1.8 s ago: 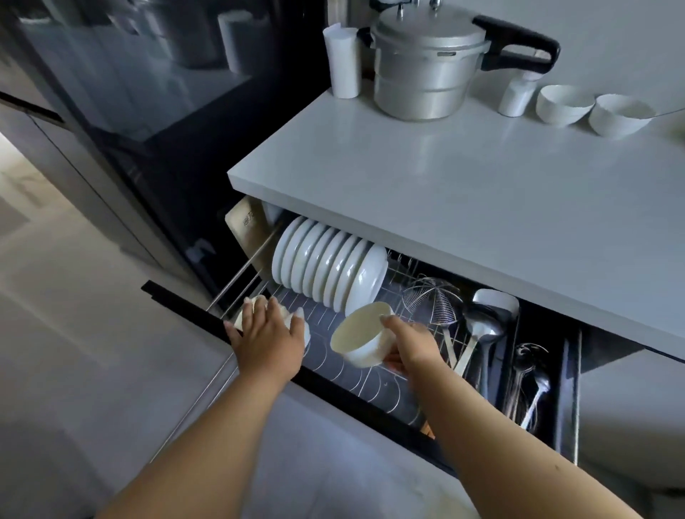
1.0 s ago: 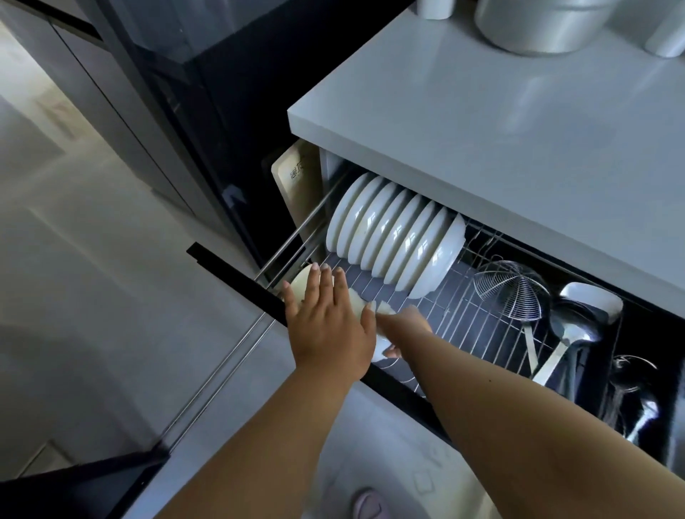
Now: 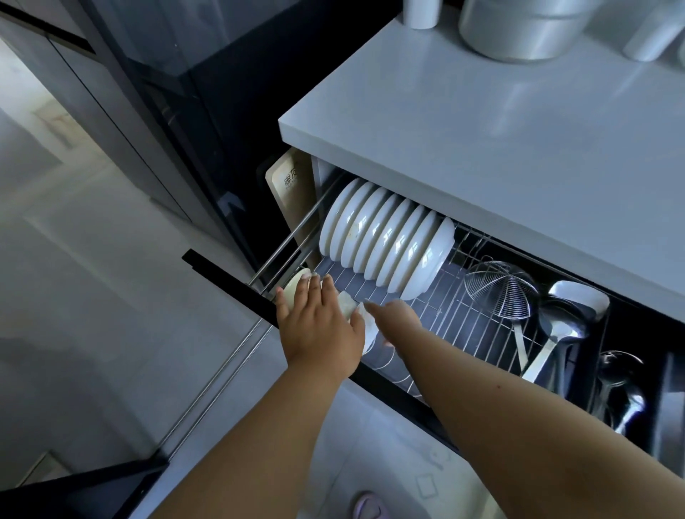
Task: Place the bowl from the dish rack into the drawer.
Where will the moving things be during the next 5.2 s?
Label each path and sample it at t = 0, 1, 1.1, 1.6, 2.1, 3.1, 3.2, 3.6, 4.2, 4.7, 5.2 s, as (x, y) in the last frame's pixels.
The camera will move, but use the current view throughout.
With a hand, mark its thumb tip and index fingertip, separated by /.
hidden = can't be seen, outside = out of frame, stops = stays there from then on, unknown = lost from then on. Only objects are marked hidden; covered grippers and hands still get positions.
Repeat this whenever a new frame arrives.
left hand: (355, 302)/(325, 268) (601, 342)/(553, 302) outside/(639, 307) outside unknown
right hand: (365, 298)/(380, 316) outside outside outside unknown

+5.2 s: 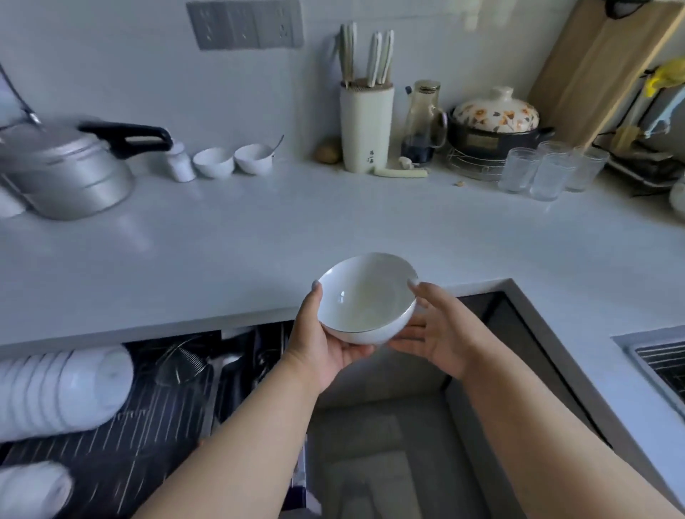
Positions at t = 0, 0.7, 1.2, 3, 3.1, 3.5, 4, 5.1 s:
white ceramic bowl: (367, 299) (118, 419) (74, 459) hidden (60, 505) (50, 492) stops
left hand: (320, 282)/(350, 293) outside/(30, 444) outside outside outside outside (100, 389)/(110, 381) (575, 319)/(547, 281)
right hand: (404, 287)/(386, 300) (139, 394)/(145, 401) (70, 442)/(104, 440) unknown

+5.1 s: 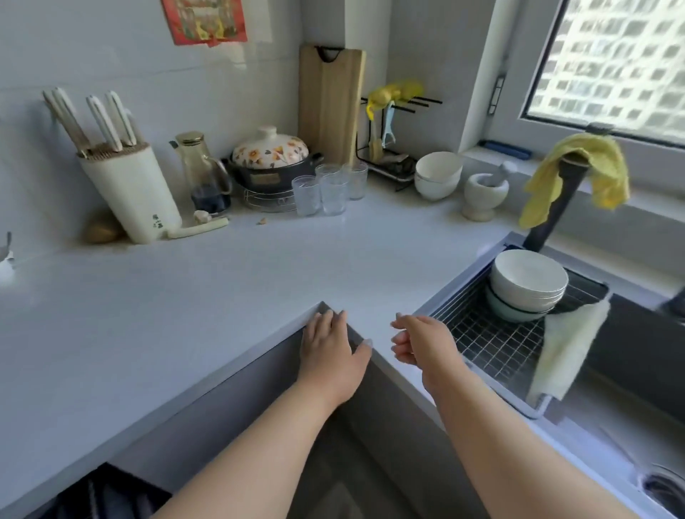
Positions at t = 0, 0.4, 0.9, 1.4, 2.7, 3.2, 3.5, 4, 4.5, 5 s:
white ceramic bowl: (530, 275) (530, 275) (530, 275) (530, 275) (401, 292) (204, 392) outside outside outside outside
left hand: (366, 331)/(340, 302) (458, 319)/(433, 285) (467, 329)/(447, 292) (466, 329)/(447, 292) (378, 285)/(386, 284) (147, 392)/(182, 386) outside outside outside outside
right hand: (397, 317)/(392, 327) (502, 310)/(499, 313) (546, 284)/(549, 295) (549, 291)/(552, 286) (438, 295)/(433, 276) (243, 373)/(236, 374) (72, 497)/(69, 506) outside outside outside

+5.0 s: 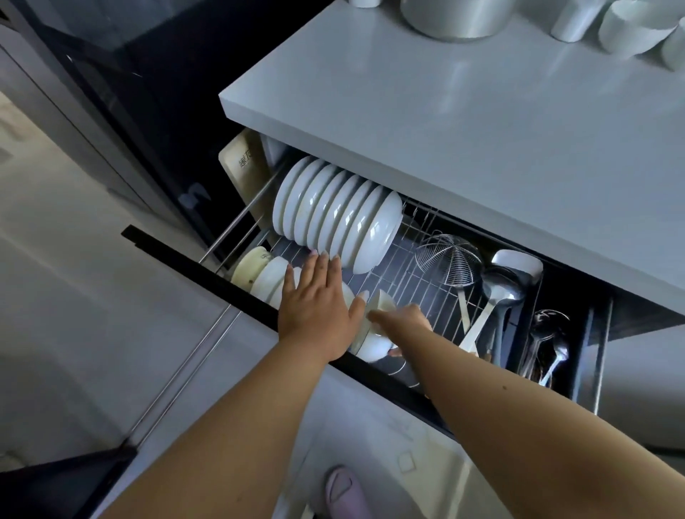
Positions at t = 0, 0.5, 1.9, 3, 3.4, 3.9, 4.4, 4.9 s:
white ceramic bowl: (374, 329) (360, 324) (371, 331) stops
left hand: (361, 288)/(334, 248) (360, 287)/(333, 249) (404, 306)/(387, 281) outside outside outside outside outside
right hand: (365, 313)/(393, 318) (353, 320)/(374, 320) (602, 349)/(592, 357) outside unknown

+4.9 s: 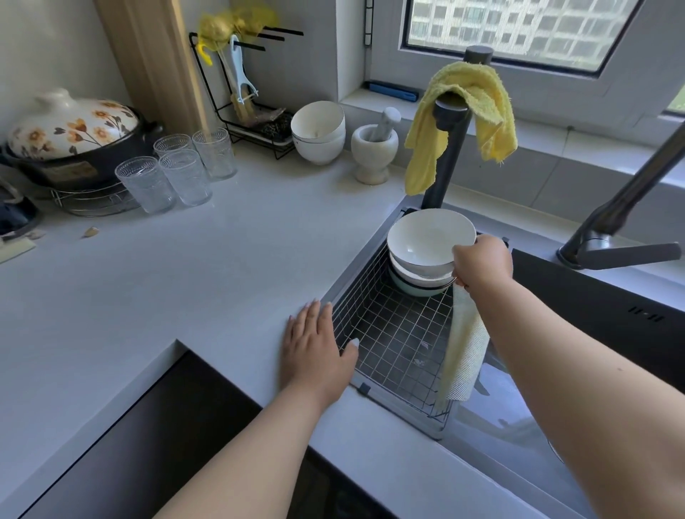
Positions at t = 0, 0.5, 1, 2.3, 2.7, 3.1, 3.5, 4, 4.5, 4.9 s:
white ceramic bowl: (430, 242) (324, 275) (95, 408) hidden hidden outside outside outside outside outside
left hand: (352, 333)/(324, 294) (263, 284)/(297, 287) (11, 449)/(81, 410) unknown
right hand: (468, 257)/(459, 256) (375, 293)/(358, 287) (138, 390)/(149, 394) unknown

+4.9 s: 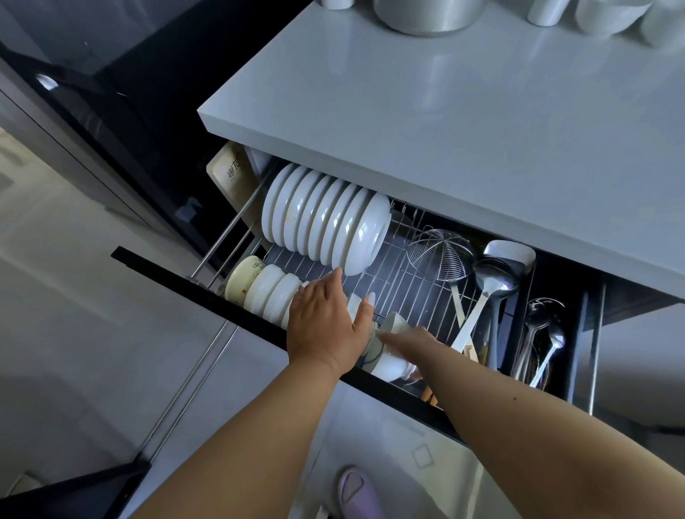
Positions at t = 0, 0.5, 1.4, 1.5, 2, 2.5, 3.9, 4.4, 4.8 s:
white ceramic bowl: (391, 349) (403, 343) (403, 343) (403, 343) hidden hidden hidden hidden hidden
left hand: (368, 293)/(338, 264) (369, 297)/(340, 270) outside outside outside outside outside unknown
right hand: (372, 331)/(409, 336) (404, 302)/(413, 316) outside outside outside outside unknown

